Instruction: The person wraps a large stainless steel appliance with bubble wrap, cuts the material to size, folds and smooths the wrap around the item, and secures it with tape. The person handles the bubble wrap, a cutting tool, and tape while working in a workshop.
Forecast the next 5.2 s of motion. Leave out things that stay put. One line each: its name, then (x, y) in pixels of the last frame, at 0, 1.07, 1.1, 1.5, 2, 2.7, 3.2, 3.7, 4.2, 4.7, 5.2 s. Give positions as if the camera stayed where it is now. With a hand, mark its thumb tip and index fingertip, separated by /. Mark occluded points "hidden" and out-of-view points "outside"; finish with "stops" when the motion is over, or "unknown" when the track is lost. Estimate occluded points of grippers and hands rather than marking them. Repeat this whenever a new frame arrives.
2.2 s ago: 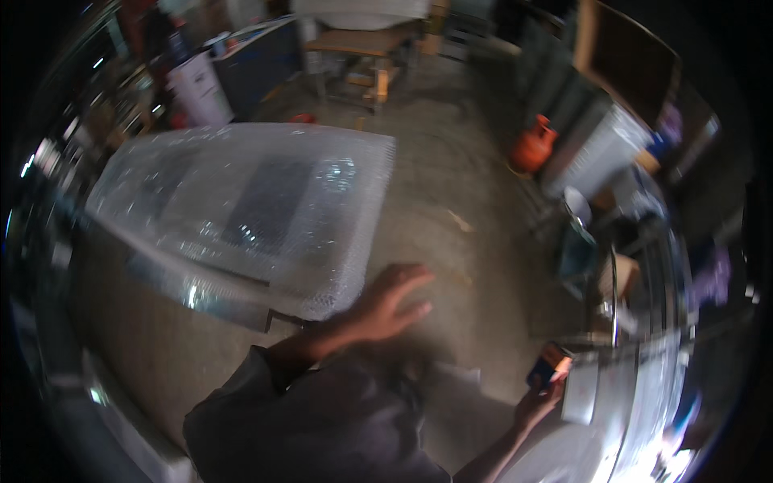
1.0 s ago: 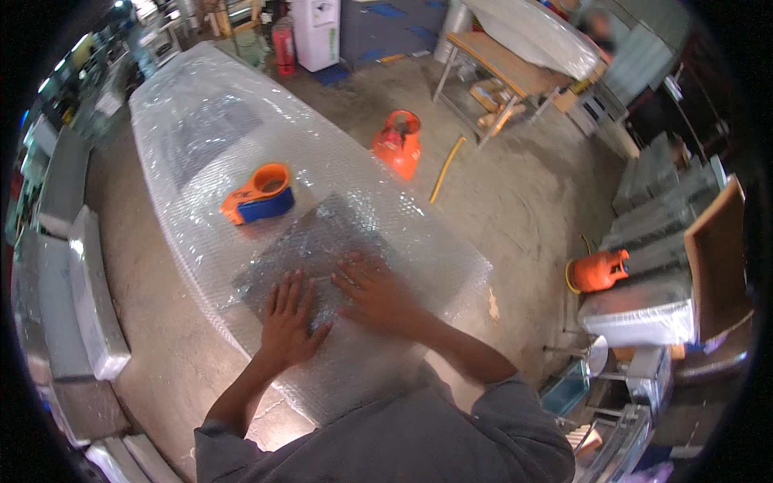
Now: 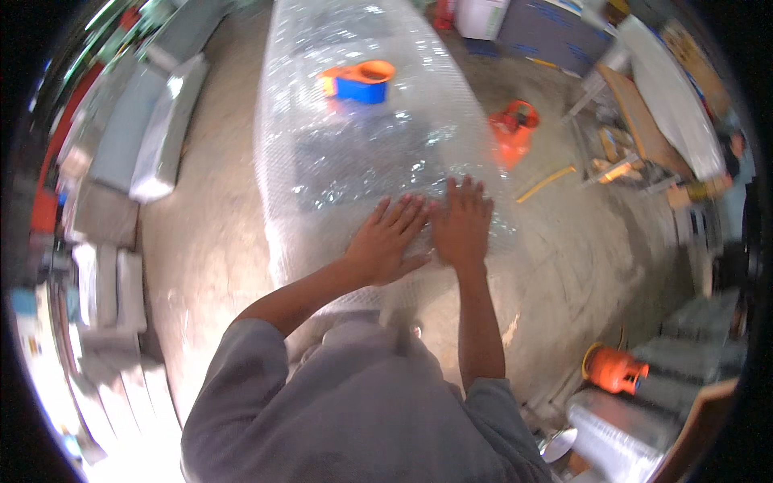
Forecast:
orange and blue tape dispenser: (358, 83) (358, 83) (358, 83) (358, 83) (358, 83) (397, 80) (425, 349) (411, 389) (409, 392) (392, 372) (370, 349)
large clear bubble wrap sheet: (362, 133) (365, 112) (368, 111) (362, 99) (367, 97) (367, 127) stops
left hand: (416, 251)/(417, 200) (345, 278)/(307, 235) (345, 279)/(307, 236) (300, 148)/(285, 125) (316, 97)/(307, 79) (316, 87)/(305, 68) (420, 289)/(441, 279) (424, 359)/(443, 344) (412, 363)/(423, 351) (401, 339)/(411, 318) (377, 309)/(387, 289)
right hand: (437, 204)/(455, 180) (453, 226)/(470, 192) (453, 226)/(470, 192) (446, 148)/(463, 125) (427, 111)/(441, 92) (399, 115)/(417, 99) (418, 383)/(428, 351) (409, 418)/(419, 395) (402, 422)/(420, 405) (390, 403)/(404, 380) (368, 384)/(392, 352)

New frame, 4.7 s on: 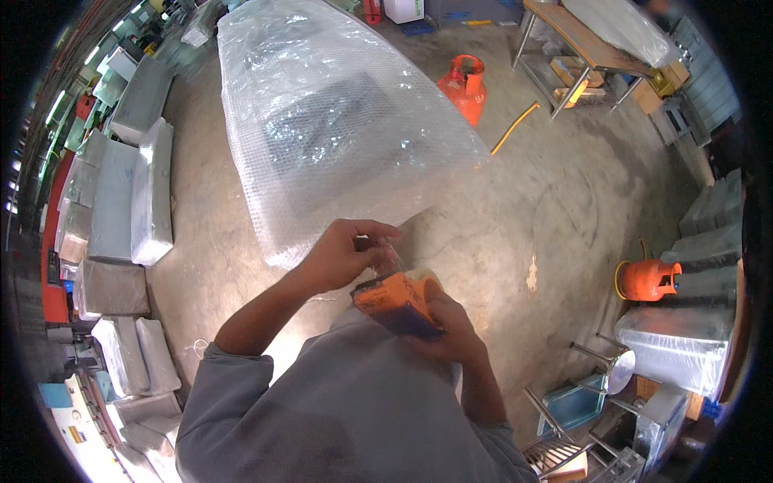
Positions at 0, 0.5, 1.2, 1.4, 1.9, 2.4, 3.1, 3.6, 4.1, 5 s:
orange and blue tape dispenser: (399, 303) (371, 289) (380, 238) (379, 238) (383, 247) (410, 278) (447, 290) (455, 286) (452, 288) (465, 261)
left hand: (390, 254)/(395, 234) (361, 236)/(367, 217) (348, 165)/(350, 131) (348, 168)/(344, 134) (346, 165)/(341, 132) (347, 161)/(337, 128) (450, 247)/(450, 234) (453, 252)/(455, 257) (447, 246)/(442, 253) (440, 247)/(445, 241)
right hand: (407, 338)/(414, 307) (379, 325)/(396, 288) (384, 248)/(388, 248) (385, 244)/(386, 245) (386, 249)/(387, 251) (411, 276)/(425, 282) (440, 312)/(463, 283) (448, 313)/(460, 287) (444, 312)/(458, 290) (461, 277)/(459, 283)

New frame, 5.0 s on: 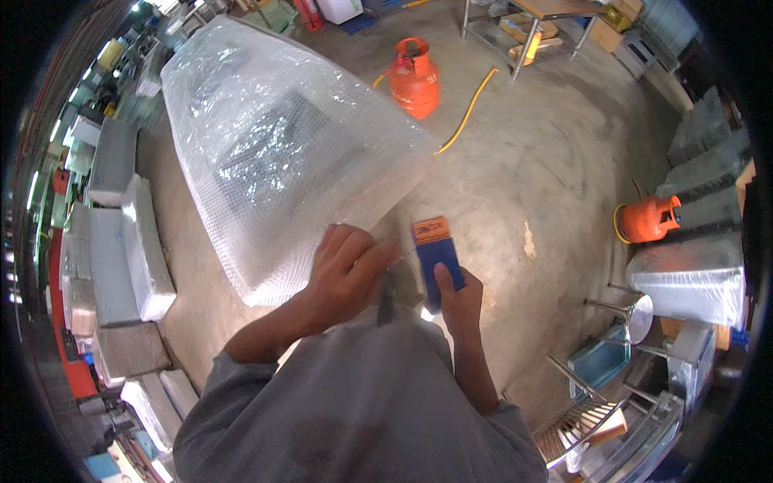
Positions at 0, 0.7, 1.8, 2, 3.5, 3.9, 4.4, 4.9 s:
orange and blue tape dispenser: (436, 256) (459, 291) (421, 187) (417, 200) (370, 321) (335, 331) (322, 313) (318, 293)
left hand: (390, 257)/(391, 251) (440, 263)/(445, 250) (367, 125)/(353, 88) (366, 126)/(353, 96) (307, 306)/(308, 276) (298, 306)/(312, 307) (256, 259)/(261, 257) (256, 234)/(227, 207)
right hand: (432, 276)/(435, 279) (457, 310)/(462, 287) (426, 191)/(424, 204) (419, 200)/(419, 213) (367, 343)/(381, 318) (328, 354)/(346, 315) (319, 335)/(338, 320) (315, 299)/(324, 289)

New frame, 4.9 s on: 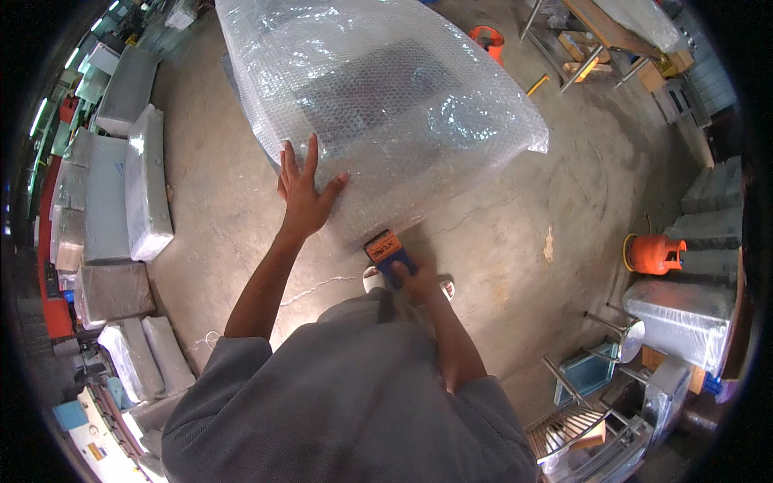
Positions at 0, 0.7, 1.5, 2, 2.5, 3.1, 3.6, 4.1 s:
orange and blue tape dispenser: (390, 257) (391, 253) (408, 258) (427, 271) (346, 282) (246, 141) (209, 55) outside
left hand: (343, 178)/(312, 138) (344, 174)/(319, 132) (350, 168)/(327, 128) (338, 193)/(324, 154) (216, 217)/(215, 209) (180, 182)/(184, 187) (194, 47)/(196, 51) outside
right hand: (390, 263)/(393, 253) (392, 258)/(397, 266) (400, 258)/(421, 268) (426, 253)/(422, 267) (330, 238)/(345, 254) (238, 140)/(251, 148) (202, 58)/(212, 60) outside

